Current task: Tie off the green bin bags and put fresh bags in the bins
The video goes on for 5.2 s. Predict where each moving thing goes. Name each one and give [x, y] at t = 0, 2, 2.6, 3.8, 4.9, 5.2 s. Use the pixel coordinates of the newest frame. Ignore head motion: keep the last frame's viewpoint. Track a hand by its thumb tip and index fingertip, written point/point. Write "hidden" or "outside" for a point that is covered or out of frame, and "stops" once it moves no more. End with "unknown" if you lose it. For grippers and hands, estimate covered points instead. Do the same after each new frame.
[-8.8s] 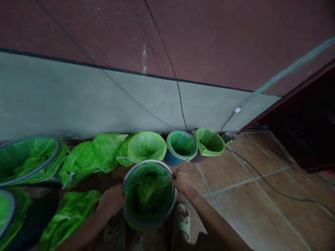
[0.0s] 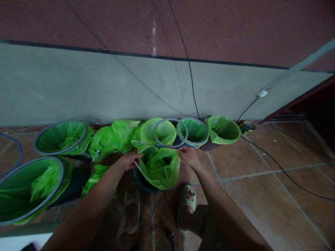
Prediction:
right hand: [179, 153]/[177, 153] [175, 153]/[174, 154] [163, 152]/[162, 142] [176, 138]/[174, 134] [166, 153]/[169, 159] [166, 150]/[164, 151]

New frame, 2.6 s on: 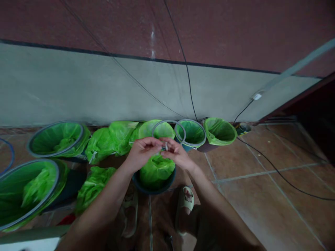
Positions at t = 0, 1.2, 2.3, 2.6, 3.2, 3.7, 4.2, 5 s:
right hand: [161, 153]/[160, 143] [174, 140]/[172, 135] [164, 154]/[167, 160] [164, 151]/[162, 153] [160, 154]/[158, 155] [173, 152]/[172, 155] [165, 149]/[167, 155] [162, 156]/[162, 158]

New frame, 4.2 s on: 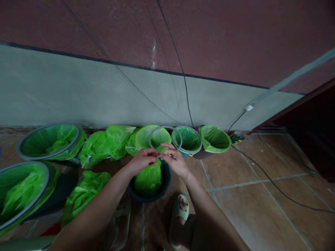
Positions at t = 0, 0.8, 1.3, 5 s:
filled green drawstring bag: [149, 177] [148, 178] [149, 179] [105, 158]
left hand: [160, 158]/[158, 159] [157, 159]/[155, 158] [158, 155]/[160, 154] [103, 131]/[103, 124]
right hand: [161, 155]/[163, 161] [159, 162]/[158, 164] [161, 158]/[158, 158] [111, 136]/[111, 136]

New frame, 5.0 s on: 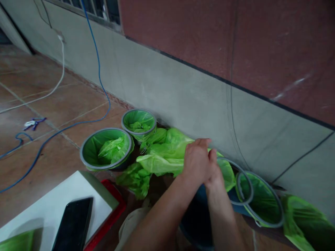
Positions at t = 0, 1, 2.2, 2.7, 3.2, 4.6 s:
empty green bin bag: [170, 164] [273, 235] outside [303, 247] outside [302, 218]
left hand: [215, 152]/[212, 142] [243, 198]/[249, 200] [270, 231]/[282, 234] [234, 188]/[238, 179] [275, 215]/[262, 196] [222, 169]/[218, 165]
right hand: [210, 156]/[206, 154] outside outside outside unknown

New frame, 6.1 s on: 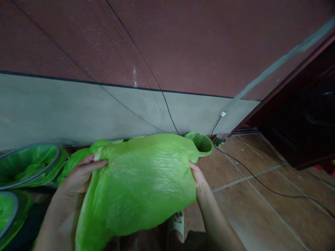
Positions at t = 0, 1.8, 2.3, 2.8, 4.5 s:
empty green bin bag: [144, 185] [146, 163] [150, 178] [161, 178] [133, 172]
left hand: [109, 164]/[110, 156] [99, 150]/[99, 151] [106, 150]/[106, 152] [124, 168]/[124, 162] unknown
right hand: [183, 161]/[177, 162] [197, 156]/[195, 156] [198, 156]/[197, 162] [205, 158]/[203, 162] [174, 177]/[173, 164]

